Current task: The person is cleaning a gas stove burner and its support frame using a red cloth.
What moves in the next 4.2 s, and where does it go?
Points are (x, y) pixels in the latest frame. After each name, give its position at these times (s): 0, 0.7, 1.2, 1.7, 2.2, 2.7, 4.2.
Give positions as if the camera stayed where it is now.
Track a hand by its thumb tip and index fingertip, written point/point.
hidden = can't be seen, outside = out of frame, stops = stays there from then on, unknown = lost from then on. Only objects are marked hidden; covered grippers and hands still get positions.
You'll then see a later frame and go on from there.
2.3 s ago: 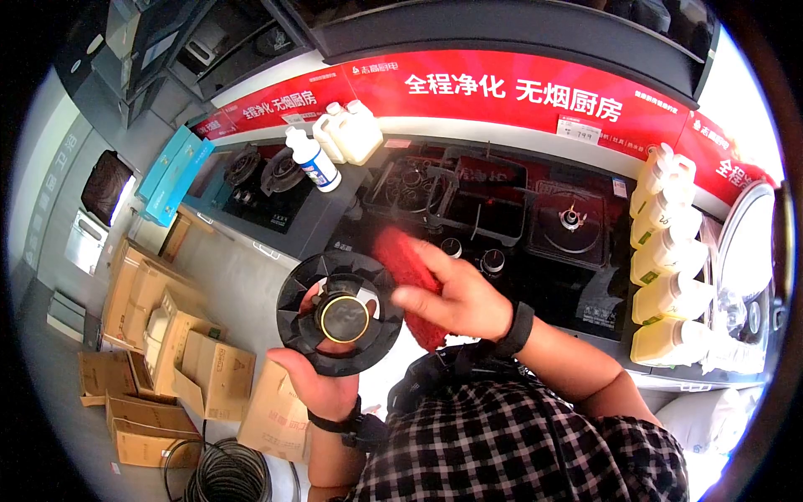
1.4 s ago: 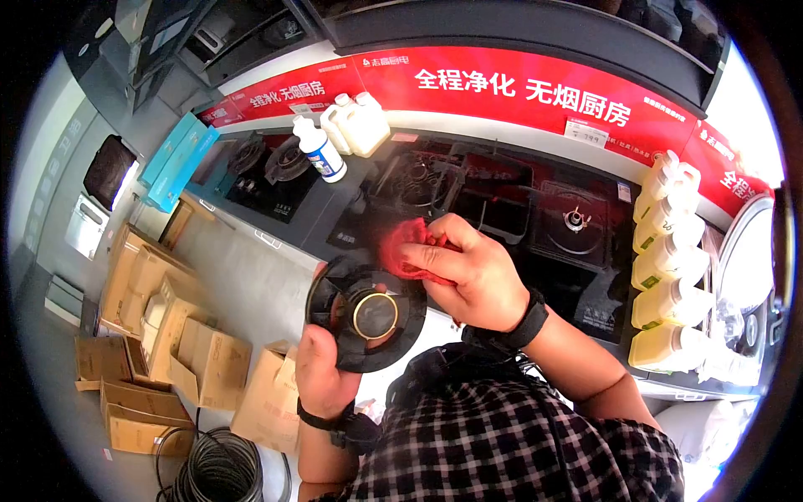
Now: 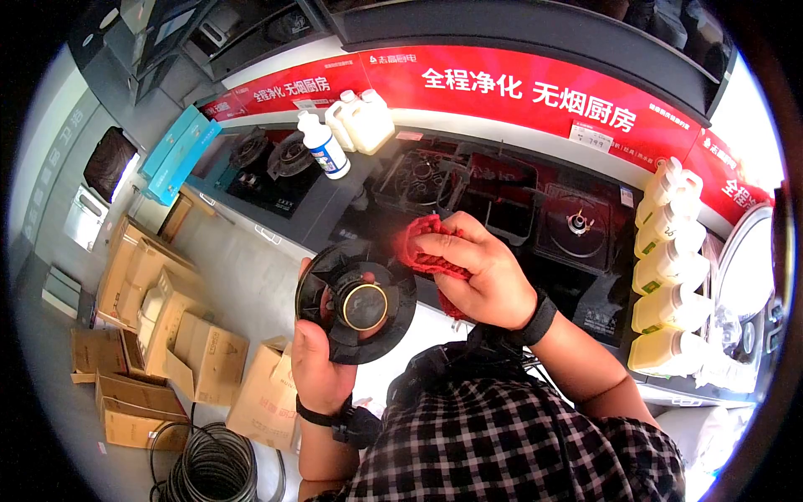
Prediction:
red cloth: (427, 251) (412, 251) (424, 254) (408, 273) (406, 273) (406, 269) (417, 256)
left hand: (296, 324)/(315, 263) (311, 328)/(331, 266) (293, 339)/(310, 266) (300, 338)/(312, 269) (294, 335)/(302, 270) (275, 343)/(286, 275) (283, 325)/(327, 278)
right hand: (440, 272)/(416, 244) (432, 276)/(408, 258) (439, 280)/(416, 255) (427, 295)/(403, 275) (422, 297)/(400, 273) (423, 297)/(401, 269) (410, 287)/(406, 238)

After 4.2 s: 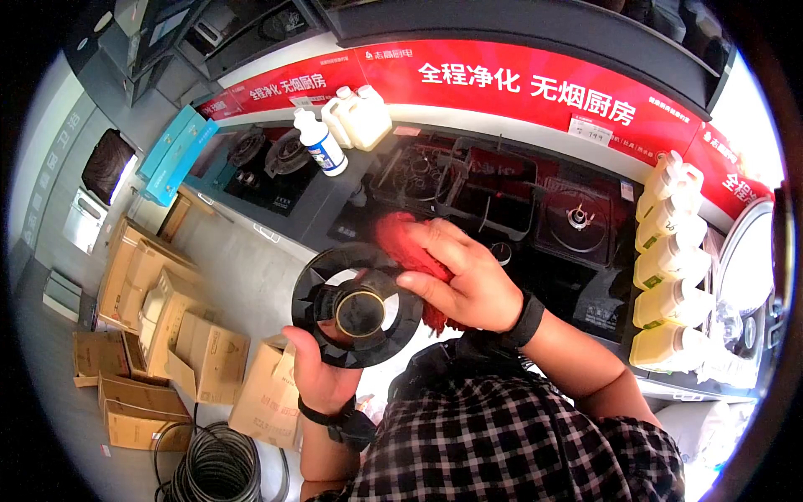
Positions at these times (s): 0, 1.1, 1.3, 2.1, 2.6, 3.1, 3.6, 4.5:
round black gas burner head with brass ring: (356, 306) (344, 306) (337, 303) (336, 305) (332, 299) (332, 302) (339, 304) (360, 301)
red cloth: (414, 254) (407, 273) (398, 278) (436, 263) (398, 268) (397, 272) (395, 266) (404, 281)
left hand: (279, 326)/(323, 277) (274, 354)/(313, 279) (266, 346)/(303, 276) (260, 348)/(292, 274) (269, 351)/(298, 277) (274, 356)/(300, 270) (277, 346)/(310, 278) (301, 319)/(337, 275)
right hand: (407, 285)/(402, 235) (413, 299)/(397, 276) (414, 307)/(388, 281) (429, 276)/(418, 235) (411, 292)/(397, 266) (417, 300)/(394, 278) (414, 296)/(385, 275) (435, 298)/(413, 306)

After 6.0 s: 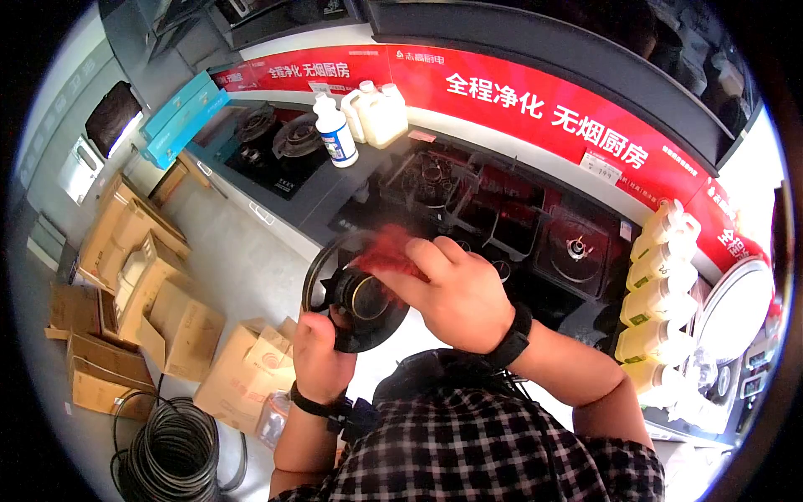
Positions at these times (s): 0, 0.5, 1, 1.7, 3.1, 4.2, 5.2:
round black gas burner head with brass ring: (356, 291) (343, 282) (342, 287) (339, 287) (327, 281) (314, 281) (327, 282)
red cloth: (389, 255) (403, 277) (397, 265) (420, 272) (393, 300) (383, 313) (376, 294)
left hand: (293, 310)/(338, 274) (278, 313)/(317, 254) (277, 323)/(321, 259) (271, 327)/(313, 255) (251, 325)/(288, 253) (245, 319)/(292, 254) (294, 333)/(318, 265)
right hand: (415, 291)/(383, 273) (427, 300)/(387, 280) (421, 295)/(385, 276) (443, 292)/(407, 273) (418, 322)/(376, 310) (410, 331)/(366, 321) (394, 322)/(356, 305)

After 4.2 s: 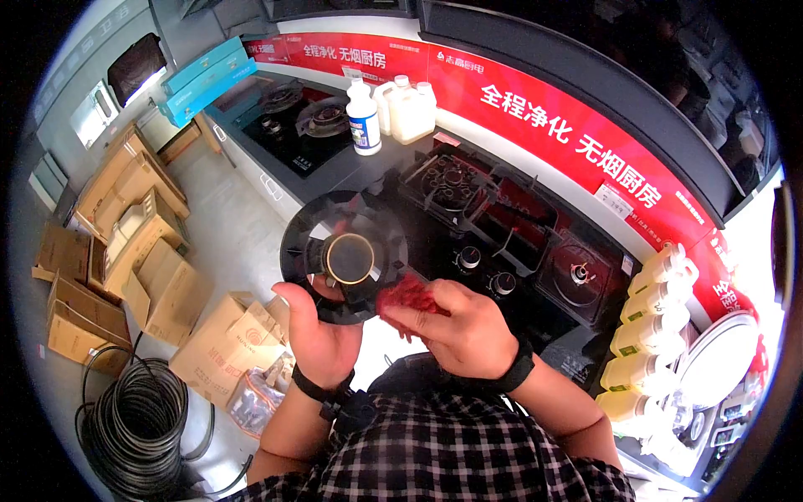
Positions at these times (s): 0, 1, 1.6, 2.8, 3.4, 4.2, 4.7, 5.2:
round black gas burner head with brass ring: (345, 257) (359, 261) (357, 260) (384, 281) (379, 272) (392, 285) (383, 276) (355, 263)
red cloth: (406, 301) (404, 281) (409, 278) (461, 272) (423, 292) (435, 273) (424, 300) (455, 301)
left hand: (267, 285)/(324, 227) (318, 307)/(348, 242) (366, 298)/(353, 256) (302, 266)/(359, 236) (297, 274)/(353, 230) (317, 270)/(371, 240) (310, 265)/(359, 233) (263, 265)/(332, 217)
right hand: (428, 323)/(390, 306) (416, 312)/(384, 289) (418, 311)/(386, 284) (442, 276)/(436, 242) (429, 329)/(409, 303) (438, 305)/(430, 278) (433, 328)/(416, 305) (461, 325)/(441, 300)

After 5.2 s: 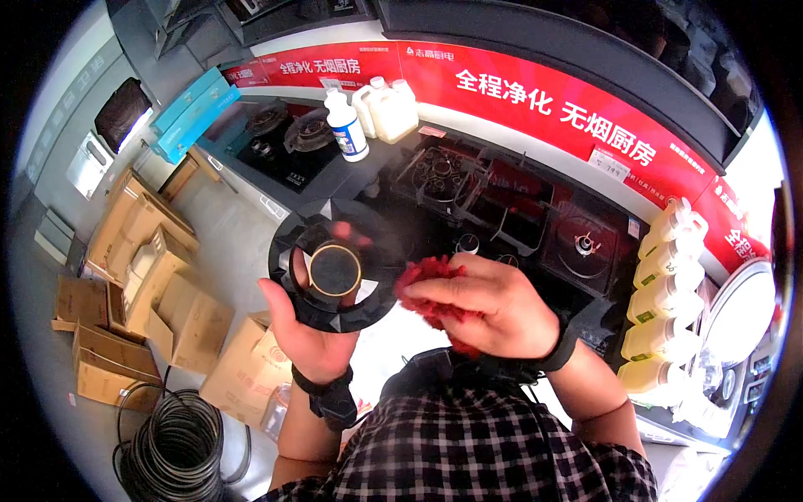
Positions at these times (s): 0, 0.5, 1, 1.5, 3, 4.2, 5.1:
round black gas burner head with brass ring: (335, 267) (319, 271) (324, 273) (334, 292) (345, 286) (400, 276) (401, 285)
red cloth: (429, 291) (424, 286) (411, 298) (406, 294) (436, 293) (418, 280) (423, 278)
left hand: (251, 282)/(306, 228) (249, 301)/(280, 242) (245, 318)/(282, 244) (255, 347)/(289, 269) (260, 310)/(306, 254) (391, 316)/(391, 252) (388, 327)/(386, 257)
right hand: (441, 314)/(411, 292) (442, 308)/(412, 288) (431, 326)/(396, 302) (428, 328)/(394, 300) (462, 314)/(423, 298) (427, 301)/(419, 273) (431, 294)/(428, 272)

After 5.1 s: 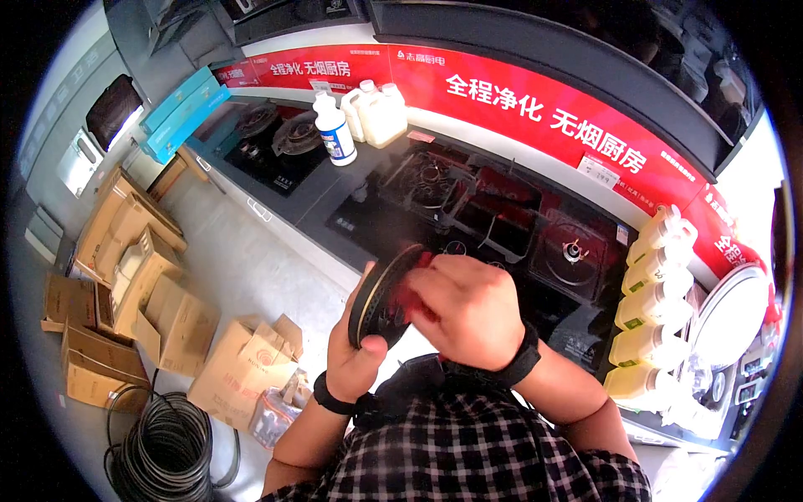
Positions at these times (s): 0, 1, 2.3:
round black gas burner head with brass ring: (386, 297) (355, 284) (372, 302)
red cloth: (409, 291) (442, 276) (417, 310)
left hand: (374, 342)/(371, 268) (291, 323)/(316, 250) (352, 371)/(347, 271)
right hand: (417, 307)/(413, 285) (449, 285)/(445, 259) (425, 306)/(411, 283)

